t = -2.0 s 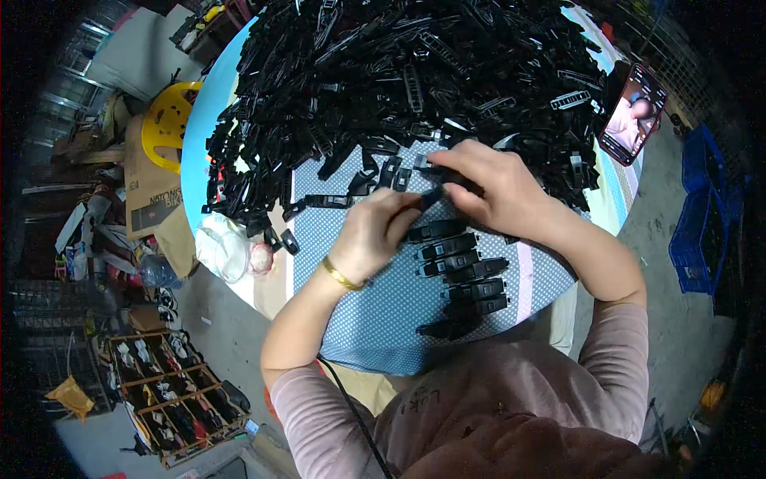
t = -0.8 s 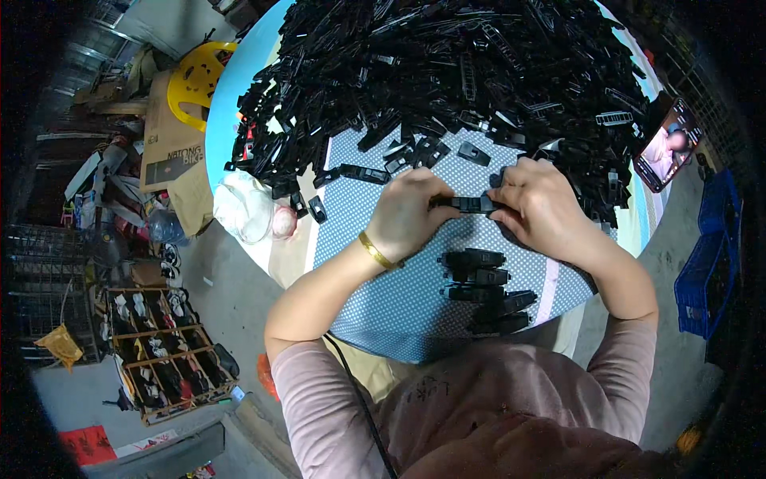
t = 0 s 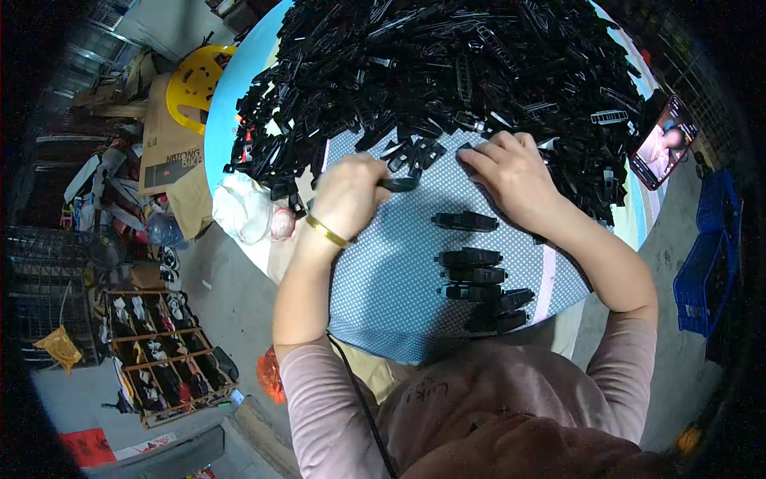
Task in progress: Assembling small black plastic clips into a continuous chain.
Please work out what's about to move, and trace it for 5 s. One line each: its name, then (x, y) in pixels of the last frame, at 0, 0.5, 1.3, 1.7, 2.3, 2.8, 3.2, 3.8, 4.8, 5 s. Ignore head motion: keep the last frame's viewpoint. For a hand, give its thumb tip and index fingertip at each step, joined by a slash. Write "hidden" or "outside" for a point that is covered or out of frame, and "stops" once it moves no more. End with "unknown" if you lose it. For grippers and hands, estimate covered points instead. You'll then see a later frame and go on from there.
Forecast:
long black plastic clip: (396, 184) (450, 193) (460, 213) (480, 259) stops
long black plastic clip: hidden hidden hidden hidden (461, 187) (462, 191) (448, 198) (465, 200) (501, 247) (501, 247)
small black plastic clip cap: (467, 153) (467, 190) hidden hidden hidden hidden hidden hidden hidden hidden
left hand: (383, 195)/(382, 180) (438, 204)/(437, 187) (436, 183)/(420, 178) (371, 137)/(370, 112) (442, 203)/(452, 193) (446, 208)/(453, 179) (440, 194)/(446, 165) (449, 212)/(445, 196) (463, 193)/(464, 158) (463, 182)/(469, 138)
right hand: (478, 176)/(466, 153) (491, 199)/(477, 181) (475, 207)/(473, 193) (453, 186)/(434, 159) (500, 169)/(494, 150) (490, 199)/(477, 177) (487, 231)/(477, 212) (493, 209)/(489, 191) (481, 162)/(469, 146) (485, 176)/(479, 161)

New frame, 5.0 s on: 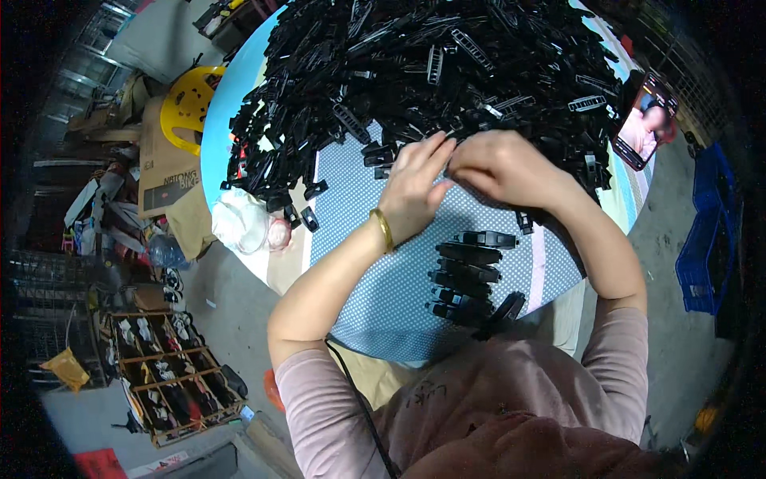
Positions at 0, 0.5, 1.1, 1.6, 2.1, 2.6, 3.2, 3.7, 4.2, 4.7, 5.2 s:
long black plastic clip: hidden (460, 139) (446, 198) (426, 189) (445, 199) (447, 207) (453, 215) (453, 215) (453, 215) (453, 215) (456, 230)
long black plastic clip: hidden hidden hidden hidden hidden hidden hidden (426, 170) (430, 190) (449, 199) (450, 215)
left hand: (447, 182)/(449, 139) (451, 143)/(444, 128) (442, 209)/(442, 189) (450, 218)/(435, 197) (432, 221)/(426, 203) (441, 221)/(437, 206) (352, 152)/(365, 129) (400, 166)/(396, 153) (419, 218)/(415, 202) (437, 210)/(435, 195) (417, 187)/(407, 170)
right hand: (466, 173)/(460, 160) (491, 171)/(486, 158) (476, 190)/(464, 181) (481, 191)/(471, 177) (477, 199)/(468, 184) (466, 213)/(456, 197) (485, 169)/(474, 153) (478, 188)/(472, 172) (477, 212)/(472, 191) (484, 206)/(480, 186) (478, 217)/(477, 199)

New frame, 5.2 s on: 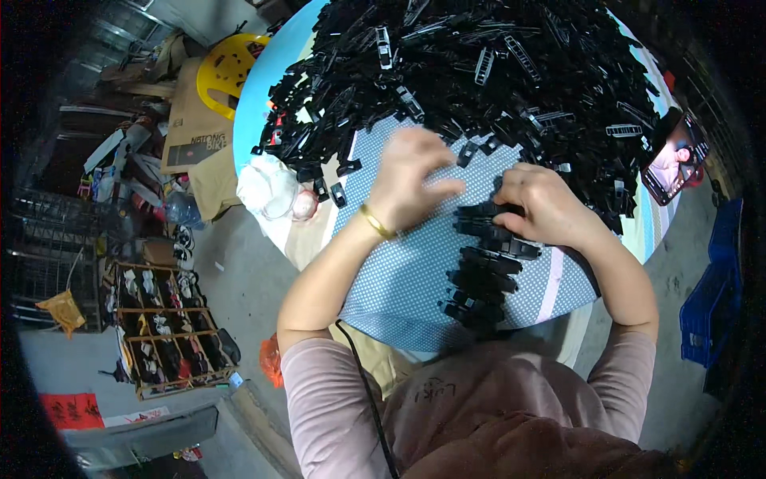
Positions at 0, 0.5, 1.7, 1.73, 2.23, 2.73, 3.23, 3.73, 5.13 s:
long black plastic clip: (482, 229) (481, 259) stops
long black plastic clip: (481, 212) (489, 241) stops
long black plastic clip: hidden hidden hidden hidden hidden (489, 229) (482, 206) (485, 204) (477, 249)
left hand: (448, 181)/(441, 162) (392, 107)/(358, 95) (486, 215)/(491, 203) (484, 217)/(490, 205) (478, 207)/(492, 176) (478, 232)/(502, 214) (474, 217)/(469, 200) (471, 217)/(466, 202) (469, 209)/(469, 197)
right hand: (503, 221)/(505, 203) (508, 173)/(506, 144) (517, 159)/(510, 151) (516, 160)/(509, 154) (517, 209)/(516, 191) (519, 190)/(518, 173) (514, 201)/(511, 183) (503, 214)/(502, 198) (517, 209)/(508, 187)

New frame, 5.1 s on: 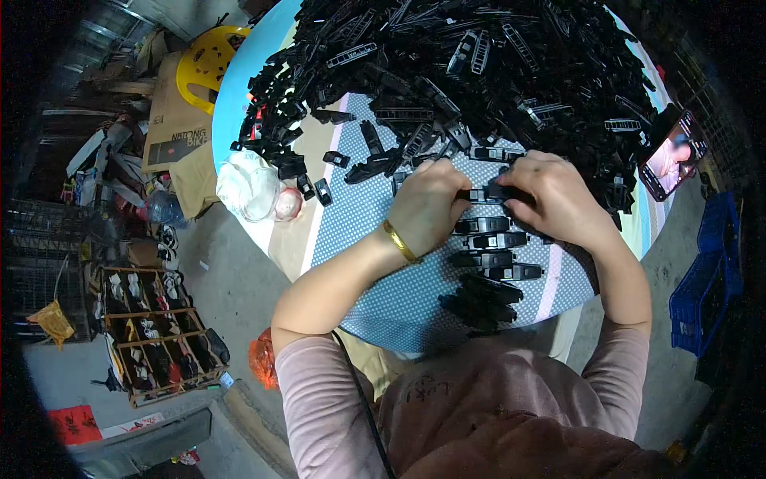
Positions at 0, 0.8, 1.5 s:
long black plastic clip: (482, 194) (507, 227) (507, 227)
long black plastic clip: (492, 154) (484, 160) (500, 215)
left hand: (464, 205)/(465, 192) (488, 191)/(478, 169) (482, 225)/(488, 207)
right hand: (516, 205)/(507, 182) (503, 179)/(499, 154) (508, 146)/(503, 130)

